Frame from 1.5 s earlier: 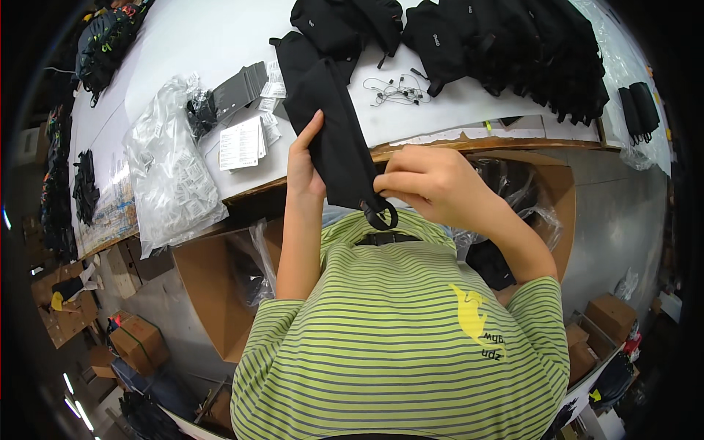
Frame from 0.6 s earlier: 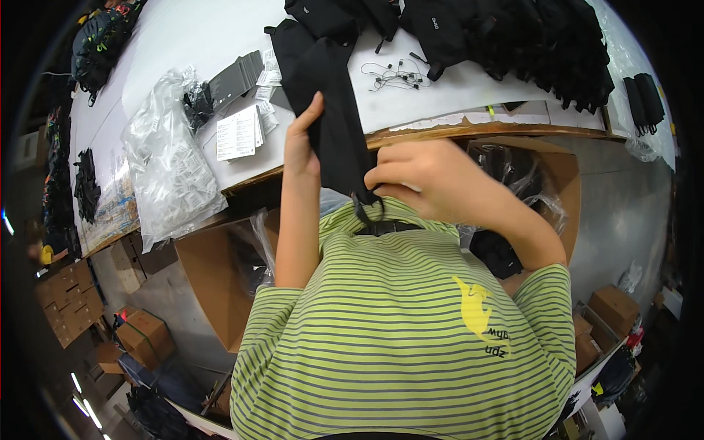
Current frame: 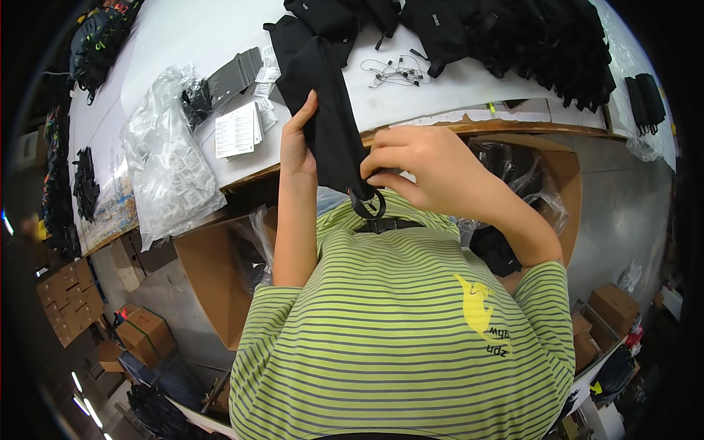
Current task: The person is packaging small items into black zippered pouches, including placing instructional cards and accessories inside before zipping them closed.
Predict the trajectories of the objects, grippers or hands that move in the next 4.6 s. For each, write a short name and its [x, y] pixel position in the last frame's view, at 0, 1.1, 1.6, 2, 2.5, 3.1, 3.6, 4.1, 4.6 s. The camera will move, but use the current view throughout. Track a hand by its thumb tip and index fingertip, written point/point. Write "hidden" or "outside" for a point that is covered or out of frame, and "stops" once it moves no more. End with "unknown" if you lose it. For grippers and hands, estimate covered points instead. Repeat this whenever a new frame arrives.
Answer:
black zippered pouch: [328, 119] [355, 122] [330, 87] [367, 79] [572, 1] stops
black and white hang tag cards: hidden hidden hidden hidden [237, 135] [236, 136] [296, 126] [328, 124] [342, 148]
thin tag string fastener: hidden hidden hidden hidden hidden [379, 72] [396, 14] [349, 105] [356, 121]
left hand: [308, 95]/[326, 91] [282, 109]/[299, 111] [290, 103]/[314, 109] [275, 126]/[315, 128] [242, 142]/[209, 145] [232, 149]/[225, 150] [306, 122]/[299, 122] [338, 117]/[329, 110] [336, 127]/[342, 123]
right hand: [380, 183]/[376, 173] [421, 94]/[405, 90] [382, 93]/[394, 66] [417, 87]/[407, 61] outside [378, 91]/[381, 87] [398, 2]/[402, 4] [353, 107]/[357, 104] [361, 124]/[364, 118]

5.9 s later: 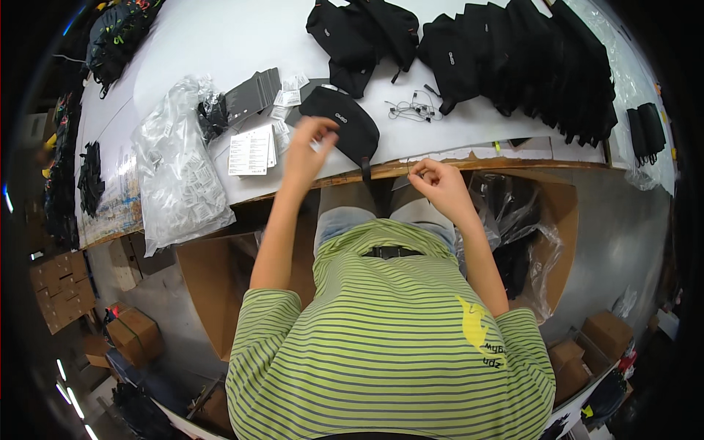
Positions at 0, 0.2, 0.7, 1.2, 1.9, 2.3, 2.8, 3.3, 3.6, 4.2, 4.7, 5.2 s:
black zippered pouch: [341, 122] [339, 124] [343, 125] [344, 126] [342, 125] [343, 125] [342, 125] [342, 125] [345, 126] [348, 142] [361, 126] [366, 170]
black and white hang tag cards: [405, 185] [390, 183] [377, 185] [379, 187] [386, 182] [388, 182] [387, 188] [386, 184] [387, 186] [395, 180] [400, 210] [427, 217]
thin tag string fastener: [411, 172] [391, 172] [367, 170] [374, 166] [378, 166] [379, 168] [378, 169] [377, 166] [377, 162] hidden hidden hidden
left hand: [334, 140]/[330, 130] [356, 177]/[350, 173] [352, 168]/[350, 167] [361, 165]/[361, 164] [371, 170]/[368, 171] [372, 174]/[369, 176] [371, 173]/[370, 176] [371, 172]/[368, 171] [372, 170]/[367, 165] [377, 190]/[375, 184] [366, 178]/[362, 163] [358, 180]/[360, 176]
right hand: [411, 180]/[413, 180] [394, 175]/[397, 171] [379, 171]/[378, 171] [387, 168]/[386, 162] [384, 169]/[381, 167] [385, 169]/[382, 168] [383, 170]/[381, 170] [386, 170]/[387, 167] [384, 164]/[388, 162] [374, 148]/[378, 145] [371, 148]/[371, 132] [382, 179]/[377, 168]

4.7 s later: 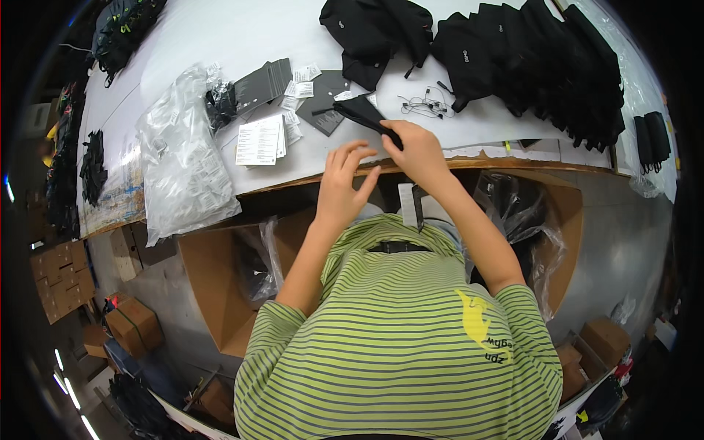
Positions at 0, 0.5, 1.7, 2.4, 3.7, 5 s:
black zippered pouch: [374, 119] [379, 162] [374, 172] [384, 198] [402, 234] [409, 226]
black and white hang tag cards: [410, 205] [438, 212] hidden hidden [502, 171] hidden
left hand: [379, 170]/[376, 155] [371, 172]/[373, 168] [366, 196]/[377, 188] [371, 212]/[360, 201] [386, 242]/[377, 228] [396, 230]/[396, 216]
right hand: [384, 141]/[384, 125] [395, 172]/[390, 161] [402, 176]/[402, 166] [413, 209]/[408, 173] [508, 158]/[496, 159] [410, 220]/[417, 215]

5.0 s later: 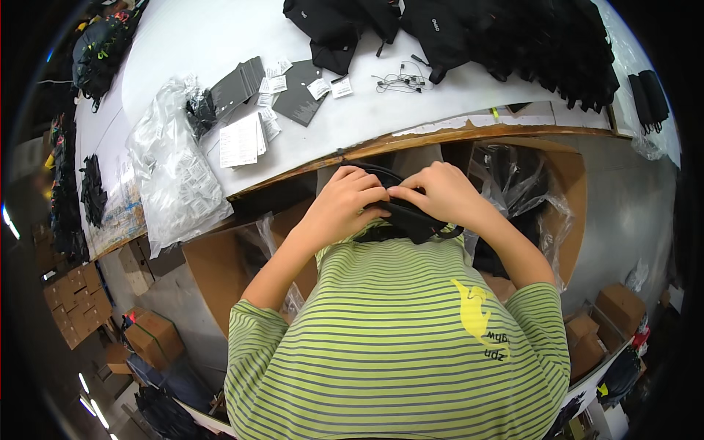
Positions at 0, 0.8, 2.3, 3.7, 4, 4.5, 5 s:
black zippered pouch: [396, 207] [404, 147] [348, 142] [397, 120] hidden outside outside
thin tag string fastener: hidden hidden hidden hidden hidden [409, 69] [382, 66]
small white desiccant packet: [341, 87] [378, 95] hidden hidden hidden hidden hidden
left hand: [382, 212]/[381, 197] [379, 96]/[377, 90] [339, 129]/[353, 125] [299, 150]/[304, 134] [239, 149]/[206, 152] [240, 152]/[219, 153] [257, 146]/[245, 142]
right hand: [396, 200]/[405, 195] [434, 174]/[436, 162] [381, 153]/[387, 146] [450, 121]/[440, 104] unknown

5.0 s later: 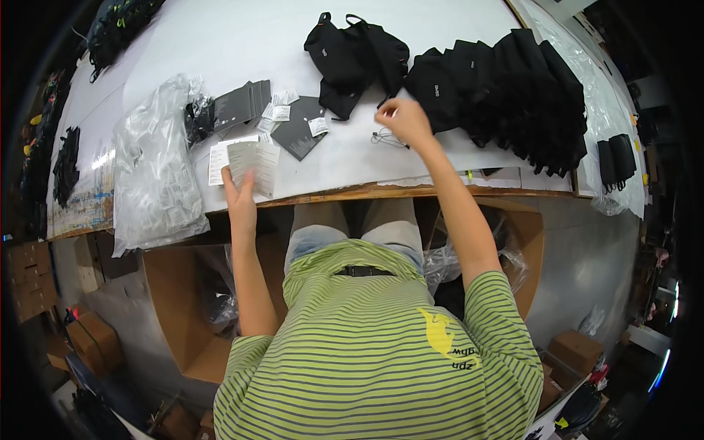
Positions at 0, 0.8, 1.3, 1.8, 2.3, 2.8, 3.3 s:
black zippered pouch: [433, 88] [433, 88] [433, 88] [433, 88] [433, 88] [424, 86] [533, 15]
black and white hang tag cards: [253, 167] [334, 180] [348, 188] [368, 220] [406, 190] [414, 204] [420, 211]
thin tag string fastener: [380, 118] [373, 162] [368, 173] [370, 194] [407, 196] [413, 209] [413, 218]
left hand: [252, 168]/[239, 161] [344, 176]/[337, 170] [351, 186]/[351, 175] [366, 192]/[365, 197] [424, 111]/[397, 98] [428, 102]/[393, 81] [536, 31]/outside
right hand: [380, 117]/[383, 116] [370, 156]/[373, 155] [372, 174]/[372, 167] [375, 197]/[377, 197] [409, 197]/[405, 198] [417, 212]/[413, 212] [416, 218]/[413, 218]

